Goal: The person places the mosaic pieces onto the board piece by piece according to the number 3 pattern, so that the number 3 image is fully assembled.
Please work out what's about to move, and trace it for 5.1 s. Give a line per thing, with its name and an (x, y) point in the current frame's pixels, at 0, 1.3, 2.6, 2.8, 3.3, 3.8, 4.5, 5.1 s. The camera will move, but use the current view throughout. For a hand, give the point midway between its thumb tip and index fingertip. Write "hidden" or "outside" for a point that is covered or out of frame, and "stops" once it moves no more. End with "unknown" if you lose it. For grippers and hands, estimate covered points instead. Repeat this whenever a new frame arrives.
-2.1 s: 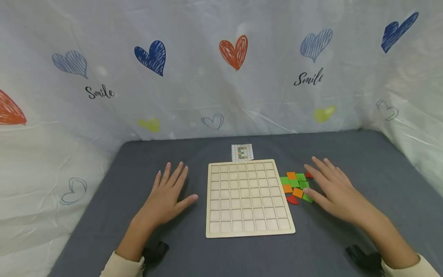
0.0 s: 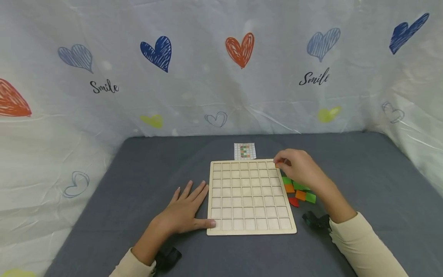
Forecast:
orange square tile: (280, 164) (262, 171) (255, 174) stops
green square tile: (304, 177) (304, 177) (304, 177) (304, 177) (304, 177) (302, 177) (290, 172) (267, 169)
right hand: (274, 166) (258, 174) (254, 173) (256, 172) (300, 171) (307, 175) (293, 173) (267, 172)

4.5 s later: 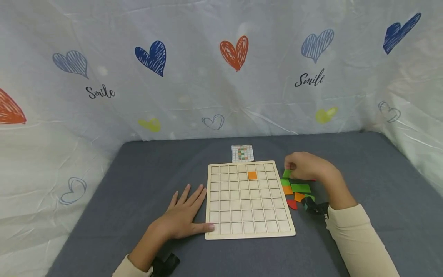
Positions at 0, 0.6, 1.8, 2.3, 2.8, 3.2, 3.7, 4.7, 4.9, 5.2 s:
green square tile: (287, 174) (265, 171) (252, 174) (251, 176) (248, 177) (245, 176) stops
right hand: (290, 174) (265, 174) (252, 173) (251, 175) (251, 180) (247, 181) (244, 183) (312, 175) stops

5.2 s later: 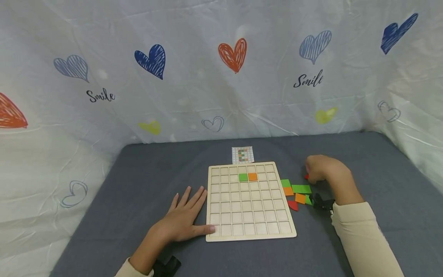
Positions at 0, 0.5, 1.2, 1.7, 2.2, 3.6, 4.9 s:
red quarter-circle tile: (307, 177) (302, 175) (288, 174) (270, 174) (261, 174) (233, 178) (234, 179)
right hand: (313, 177) (309, 176) (296, 173) (272, 178) (261, 178) (235, 182) (285, 186)

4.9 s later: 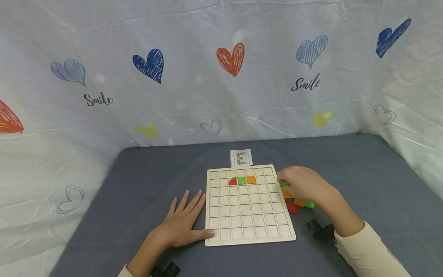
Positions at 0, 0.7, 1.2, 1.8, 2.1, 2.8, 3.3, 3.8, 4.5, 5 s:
green square tile: (284, 185) (284, 186) (283, 185) (279, 184) (271, 186) (252, 188) (243, 189) (235, 191) stops
right hand: (283, 189) (289, 187) (290, 185) (283, 187) (273, 188) (259, 187) (249, 189) (239, 191) (234, 192) (234, 194)

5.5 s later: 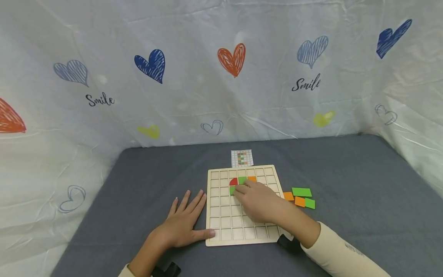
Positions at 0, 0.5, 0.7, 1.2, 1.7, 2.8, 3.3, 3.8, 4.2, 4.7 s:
orange square tile: (289, 196) (289, 196) (289, 196) (289, 196) (289, 196) (285, 192) (276, 196) (266, 198) (259, 199) (248, 200)
right hand: (237, 199) (233, 203) (238, 208) (268, 205) (292, 196) (285, 194) (276, 198) (266, 199) (261, 200) (249, 200)

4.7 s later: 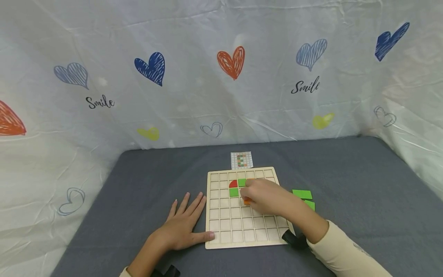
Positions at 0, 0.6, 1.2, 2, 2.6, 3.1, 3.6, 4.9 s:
orange square tile: (247, 202) (239, 204) (233, 203) stops
green square tile: (297, 193) (297, 193) (297, 193) (297, 193) (297, 193) (297, 193) (298, 192) (285, 193)
right hand: (249, 202) (242, 205) (235, 204) (241, 213) (266, 204) (295, 197) (298, 195) (286, 196)

